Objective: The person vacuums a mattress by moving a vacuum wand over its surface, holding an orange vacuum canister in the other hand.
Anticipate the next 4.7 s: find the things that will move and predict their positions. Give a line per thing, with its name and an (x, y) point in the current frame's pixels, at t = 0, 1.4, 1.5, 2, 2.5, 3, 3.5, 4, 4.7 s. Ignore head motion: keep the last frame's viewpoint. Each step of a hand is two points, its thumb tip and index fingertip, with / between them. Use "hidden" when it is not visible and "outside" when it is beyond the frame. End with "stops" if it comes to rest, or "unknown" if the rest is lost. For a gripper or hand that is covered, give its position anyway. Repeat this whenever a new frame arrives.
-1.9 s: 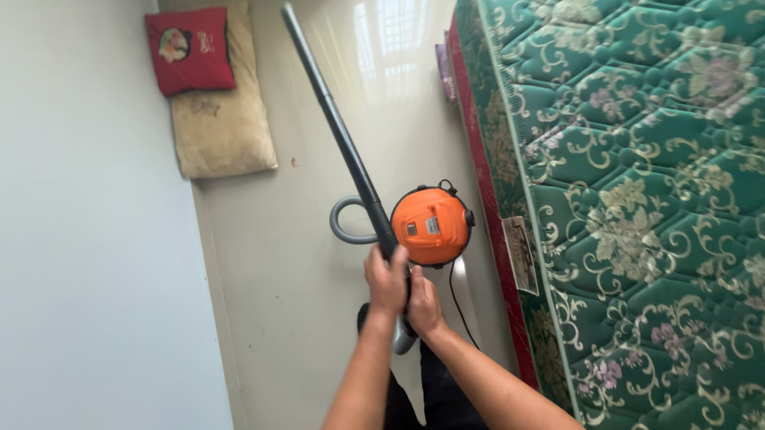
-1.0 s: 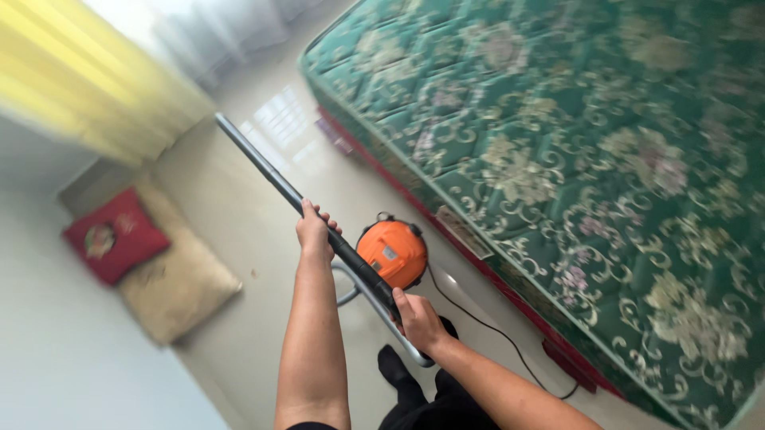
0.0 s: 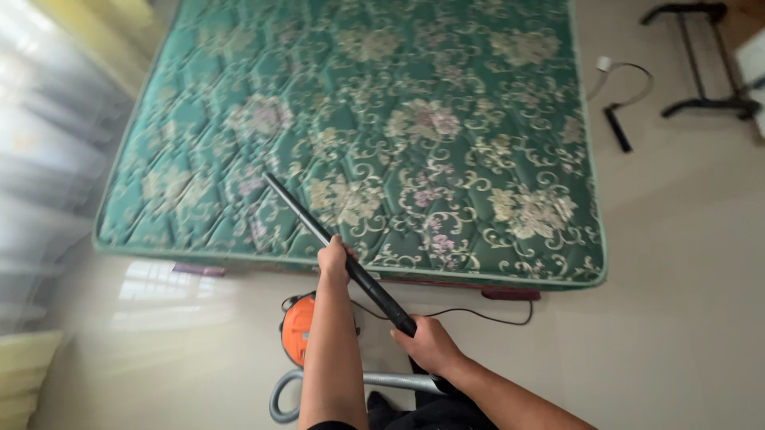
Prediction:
black vacuum wand with grey hose: (338, 251) (300, 262) (288, 260) (270, 273) (274, 282) (248, 289) (171, 316) (149, 309) (109, 311)
left hand: (337, 235)/(342, 245) (319, 249)/(324, 259) (307, 250)/(311, 257) (283, 254)/(290, 264) (284, 266)/(258, 260) (269, 267)/(251, 243) (184, 314)/(204, 302) (184, 301)/(185, 289) (142, 303)/(142, 295)
right hand: (392, 332)/(406, 341) (308, 349)/(320, 370) (299, 347)/(312, 367) (291, 363)/(307, 370) (301, 363)/(309, 379) (242, 382)/(250, 397) (162, 417)/outside (122, 406)/outside (110, 391)/(124, 413)

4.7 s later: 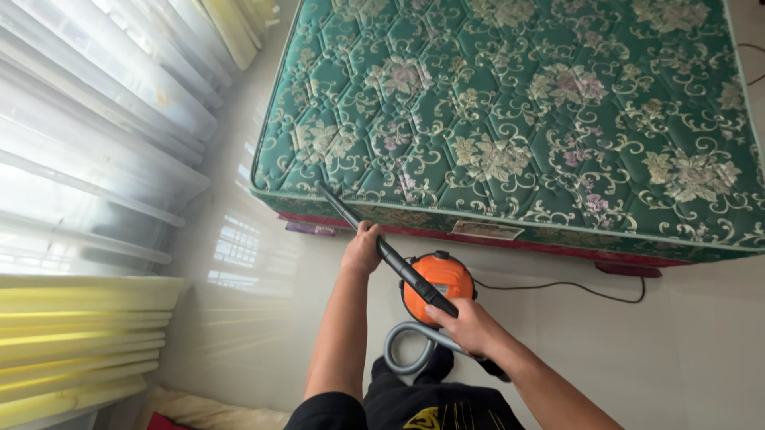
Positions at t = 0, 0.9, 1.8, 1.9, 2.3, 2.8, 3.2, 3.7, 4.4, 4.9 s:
black vacuum wand with grey hose: (381, 245) (423, 252) (385, 222) (373, 216) (337, 209) (293, 214) (308, 213) (365, 224) (454, 251) (525, 280)
left hand: (379, 245)/(381, 237) (428, 254)/(431, 246) (393, 226)/(399, 218) (382, 221)/(389, 212) (346, 215)/(349, 203) (305, 218)/(304, 207) (318, 219)/(320, 207) (372, 227)/(378, 218) (455, 257)/(465, 246) (522, 282)/(530, 278)
right hand: (430, 309)/(446, 329) (430, 336)/(431, 360) (374, 295)/(375, 321) (369, 291)/(373, 316) (345, 275)/(360, 299) (314, 271)/(331, 289) (322, 278)/(340, 300) (359, 298)/(368, 328) (430, 327)/(427, 347) (497, 358)/(487, 388)

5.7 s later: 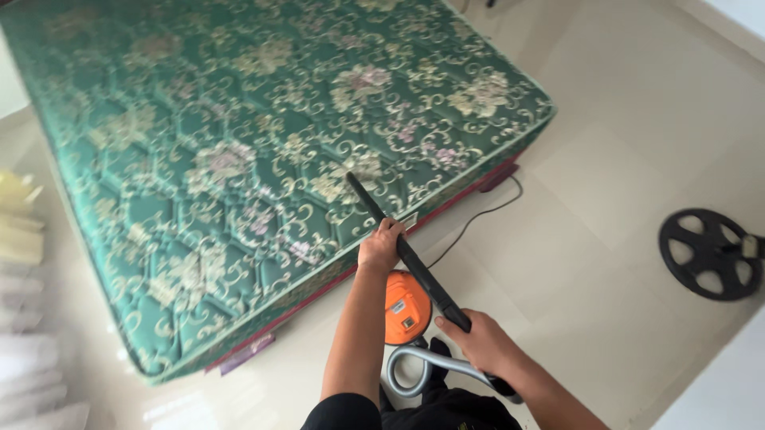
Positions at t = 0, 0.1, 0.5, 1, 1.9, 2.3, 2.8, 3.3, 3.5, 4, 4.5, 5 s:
black vacuum wand with grey hose: (403, 247) (390, 251) (328, 278) (266, 316) (211, 368) (279, 333) (360, 299) (412, 271) (423, 256) (468, 224) (501, 218) (479, 210)
left hand: (400, 245)/(404, 235) (388, 249)/(391, 239) (333, 275)/(331, 266) (274, 309)/(269, 299) (221, 359)/(215, 348) (286, 322)/(283, 311) (365, 295)/(364, 285) (411, 275)/(413, 262) (422, 257)/(424, 248) (462, 229)/(468, 220) (493, 223)/(499, 215) (472, 213)/(476, 205)
right hand: (438, 321)/(460, 342) (426, 326)/(450, 345) (378, 345)/(400, 359) (325, 372)/(356, 374) (282, 413)/(310, 410) (340, 400)/(367, 406) (407, 382)/(422, 394) (450, 356)/(464, 379) (454, 337)/(467, 363) (485, 295)/(497, 326) (514, 282)/(522, 311) (497, 276)/(515, 304)

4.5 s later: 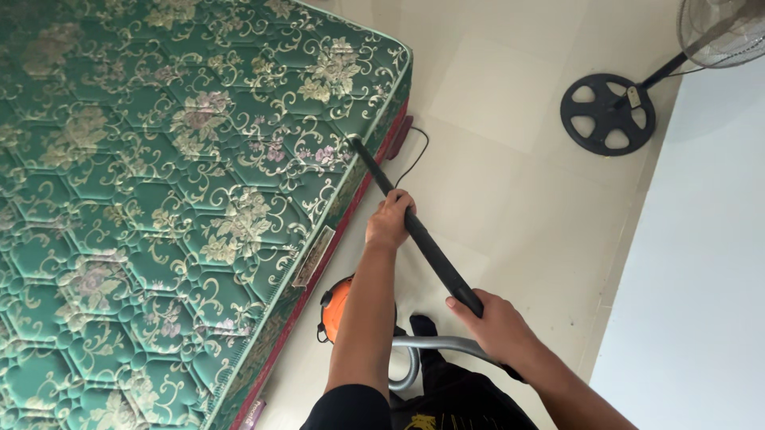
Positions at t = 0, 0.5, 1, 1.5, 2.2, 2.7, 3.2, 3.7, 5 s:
black vacuum wand with grey hose: (412, 223) (385, 227) (323, 274) (262, 350) outside outside outside (255, 370) (378, 241)
left hand: (411, 222)/(412, 212) (385, 223)/(384, 214) (325, 267)/(322, 256) (268, 332)/(262, 324) outside outside outside (266, 352)/(260, 343) (381, 238)/(380, 227)
right hand: (448, 302)/(470, 326) (429, 303)/(459, 325) (380, 339)/(412, 349) (328, 402)/(351, 398) outside outside outside outside (426, 314)/(445, 335)

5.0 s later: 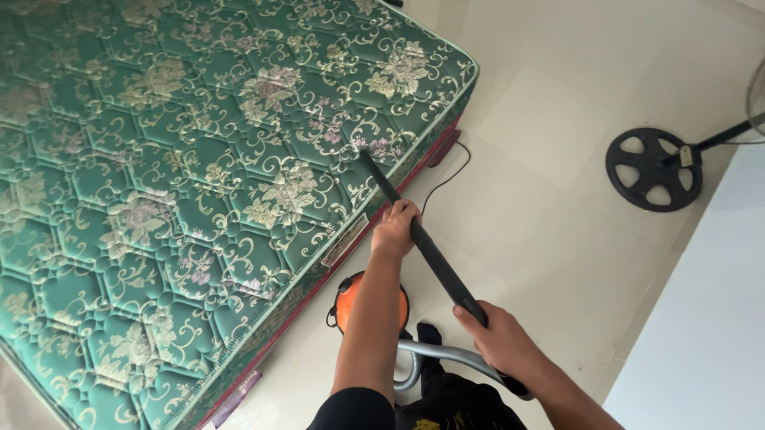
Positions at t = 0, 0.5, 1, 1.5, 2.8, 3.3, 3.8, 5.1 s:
black vacuum wand with grey hose: (417, 232) (366, 245) (294, 294) (228, 360) outside (225, 371) (284, 339) (337, 298)
left hand: (417, 231)/(418, 220) (366, 240)/(364, 230) (297, 287)/(294, 278) (241, 349)/(232, 341) (176, 415)/(165, 403) (241, 353)/(237, 341) (296, 319)/(295, 313) (342, 294)/(339, 281)
right hand: (455, 308)/(468, 333) (415, 314)/(440, 332) (354, 349)/(378, 359) (300, 403)/(331, 402) outside outside outside (385, 380)/(402, 396)

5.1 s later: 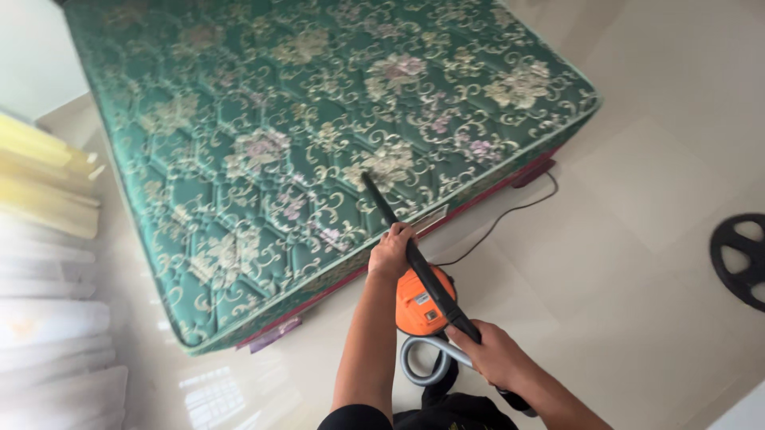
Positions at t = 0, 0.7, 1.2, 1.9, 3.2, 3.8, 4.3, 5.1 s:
black vacuum wand with grey hose: (414, 252) (276, 292) (207, 320) (147, 354) (252, 233) (318, 194) (371, 184) (284, 195)
left hand: (413, 255)/(414, 242) (288, 287)/(287, 274) (228, 318)/(223, 303) (178, 349)/(168, 331) (264, 237)/(261, 223) (325, 196)/(325, 188) (377, 188)/(380, 180) (293, 201)/(296, 191)
right hand: (448, 329)/(458, 351) (309, 366)/(332, 383) (236, 399)/(265, 409) (177, 420)/(204, 428) (276, 288)/(301, 304) (337, 248)/(355, 271) (376, 242)/(382, 261) (304, 248)/(323, 268)

